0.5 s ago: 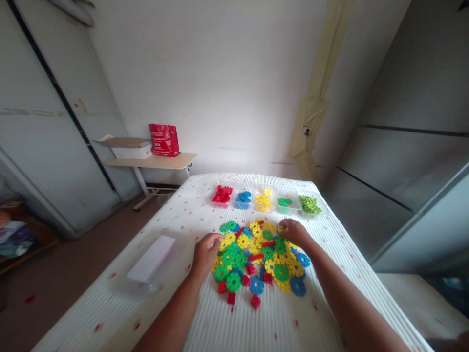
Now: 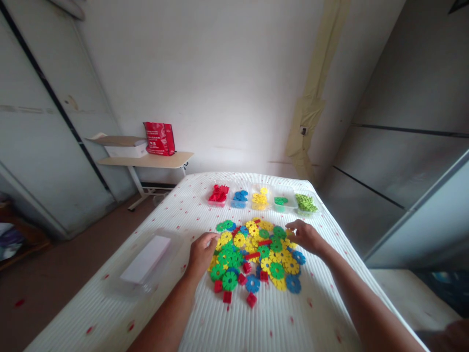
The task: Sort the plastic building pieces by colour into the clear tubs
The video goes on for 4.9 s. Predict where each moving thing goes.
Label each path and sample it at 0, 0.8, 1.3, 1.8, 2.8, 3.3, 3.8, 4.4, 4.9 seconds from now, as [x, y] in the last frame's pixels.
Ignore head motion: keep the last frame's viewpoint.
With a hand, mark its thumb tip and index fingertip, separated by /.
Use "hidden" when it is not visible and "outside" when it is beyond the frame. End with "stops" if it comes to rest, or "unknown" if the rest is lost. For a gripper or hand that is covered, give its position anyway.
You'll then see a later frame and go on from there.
small yellow gear disc: [291, 235] [291, 241] [294, 261] [292, 264] [271, 217] hidden hidden hidden hidden
left hand: [216, 238]/[220, 237] [216, 238]/[220, 237] [217, 238]/[220, 237] [217, 238]/[220, 237] [216, 236]/[220, 236] [215, 236]/[219, 236] [228, 231]/[237, 224] [231, 230]/[234, 229] [244, 231]/[249, 225]
right hand: [291, 234]/[286, 228] [293, 244]/[290, 239] [294, 271]/[289, 262] [296, 270]/[292, 264] [271, 220]/[270, 214] [264, 202]/[265, 202] [296, 227]/[296, 231] stops

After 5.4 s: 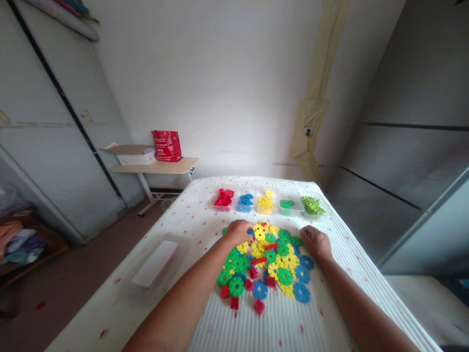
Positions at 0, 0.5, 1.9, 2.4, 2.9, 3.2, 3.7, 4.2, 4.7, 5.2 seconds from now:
small yellow gear disc: hidden hidden [265, 228] [263, 229] [262, 225] [254, 229] [258, 217] hidden hidden hidden
left hand: [249, 238]/[255, 229] [253, 237]/[255, 228] [235, 215]/[240, 212] [218, 241]/[224, 237] stops
right hand: [303, 232]/[301, 236] [302, 232]/[301, 237] [302, 231]/[301, 236] [261, 233]/[262, 227] [264, 229]/[261, 221] [254, 234]/[253, 226] [259, 219]/[260, 216] [275, 223]/[271, 218] [277, 234]/[276, 227] [277, 235]/[276, 226]

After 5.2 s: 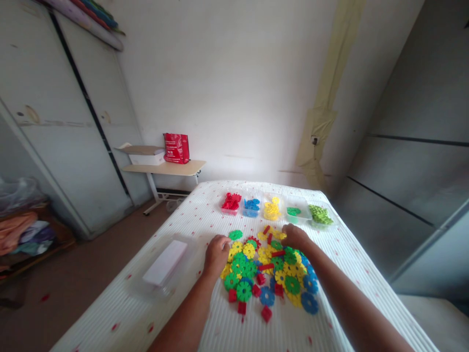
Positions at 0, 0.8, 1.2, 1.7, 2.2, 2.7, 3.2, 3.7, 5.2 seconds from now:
red plastic stick: [267, 230] [267, 230] [267, 230] [265, 228] [251, 212] [236, 195] hidden hidden hidden
red plastic stick: [270, 239] [270, 239] [270, 239] [270, 239] [268, 239] [236, 195] hidden hidden hidden
red plastic gear disc: [252, 241] [252, 241] [252, 241] [252, 241] [252, 241] [252, 241] [252, 241] [252, 241] [234, 203]
small yellow gear disc: [283, 236] [277, 208] hidden hidden hidden hidden hidden hidden hidden
left hand: [225, 244]/[232, 243] [225, 244]/[232, 242] [225, 244]/[232, 242] [225, 244]/[231, 242] [225, 244]/[232, 243] [224, 245]/[231, 242] [225, 244]/[232, 242] [231, 246]/[236, 243] [238, 211]/[234, 200]
right hand: [284, 242]/[283, 233] [279, 213]/[278, 206] [271, 225]/[264, 226] [267, 229]/[266, 230] [271, 240]/[270, 240] [240, 201]/[238, 198] [279, 223]/[277, 227] [306, 245]/[302, 248] [305, 247]/[302, 248]

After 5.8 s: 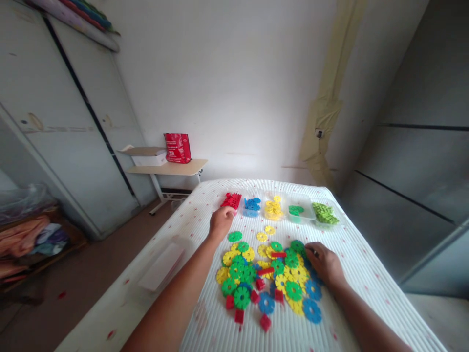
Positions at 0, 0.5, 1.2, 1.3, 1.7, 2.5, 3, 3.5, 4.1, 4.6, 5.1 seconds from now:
red plastic stick: [265, 271] hidden hidden hidden [255, 242] hidden hidden hidden hidden hidden hidden
red plastic stick: [278, 255] [282, 255] [268, 261] [265, 257] [255, 241] hidden hidden hidden hidden hidden hidden
red plastic stick: hidden hidden hidden hidden hidden hidden hidden [279, 264] [278, 268] [250, 229] [227, 195]
left hand: [230, 214]/[235, 211] [279, 257]/[283, 256] [265, 264]/[267, 266] [267, 267]/[269, 266] [251, 246]/[256, 242] [232, 238]/[240, 234] [248, 295]/[256, 273] [239, 275]/[247, 267] [232, 267]/[242, 263] [220, 256]/[227, 254] [216, 255]/[222, 253]
right hand: [307, 249]/[304, 251] [309, 249]/[305, 250] [308, 248]/[305, 250] [308, 248]/[305, 250] [308, 249]/[305, 250] [308, 249]/[305, 250] [280, 268]/[273, 263] [285, 260]/[282, 261] [284, 272]/[280, 271] [272, 291]/[269, 294] [229, 216]/[228, 209]

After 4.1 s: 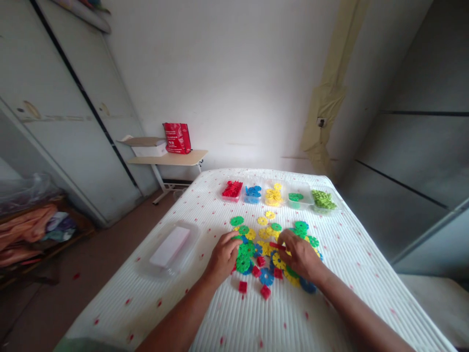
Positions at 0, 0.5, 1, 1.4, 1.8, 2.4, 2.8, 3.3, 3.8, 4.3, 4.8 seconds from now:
red plastic cube: [265, 291] [265, 291] [265, 291] [265, 291] [265, 291] [265, 291] [265, 291] [265, 291] [257, 257] [250, 230] hidden
red plastic stick: [278, 246] [252, 211] [229, 180] hidden hidden hidden hidden hidden hidden hidden hidden
left hand: [235, 246]/[243, 243] [223, 236]/[229, 235] [219, 236]/[225, 234] [221, 236]/[227, 235] [227, 247]/[237, 247] [221, 242]/[232, 231] [215, 241]/[224, 237] [220, 242]/[231, 233] [220, 242]/[229, 235] [217, 240]/[225, 233] [215, 240]/[224, 234]
right hand: [283, 250]/[279, 249] [272, 266]/[269, 268] [231, 199]/[230, 193] [257, 207]/[255, 206] [268, 269]/[259, 264] [272, 246]/[268, 244] [278, 243]/[278, 248] [278, 245]/[275, 244] [265, 293]/[264, 298] [245, 232]/[246, 234] [242, 200]/[240, 197]

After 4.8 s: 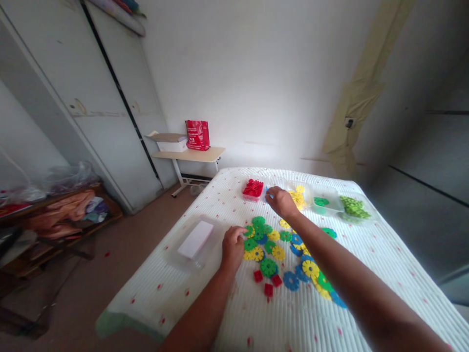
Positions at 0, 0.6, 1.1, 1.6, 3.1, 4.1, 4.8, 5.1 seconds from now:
left hand: [238, 238]/[247, 233] [258, 260]/[265, 263] [259, 282]/[270, 278] [269, 295]/[276, 290] [279, 285]/[280, 283] [251, 190]/[256, 186] [265, 246]/[265, 227] [280, 254]/[280, 236]
right hand: [269, 200]/[266, 198] [330, 245]/[326, 244] [326, 245]/[323, 244] [327, 246]/[323, 246] [324, 248]/[320, 249] [326, 248]/[321, 250] [320, 248]/[318, 235] [309, 253]/[303, 237]

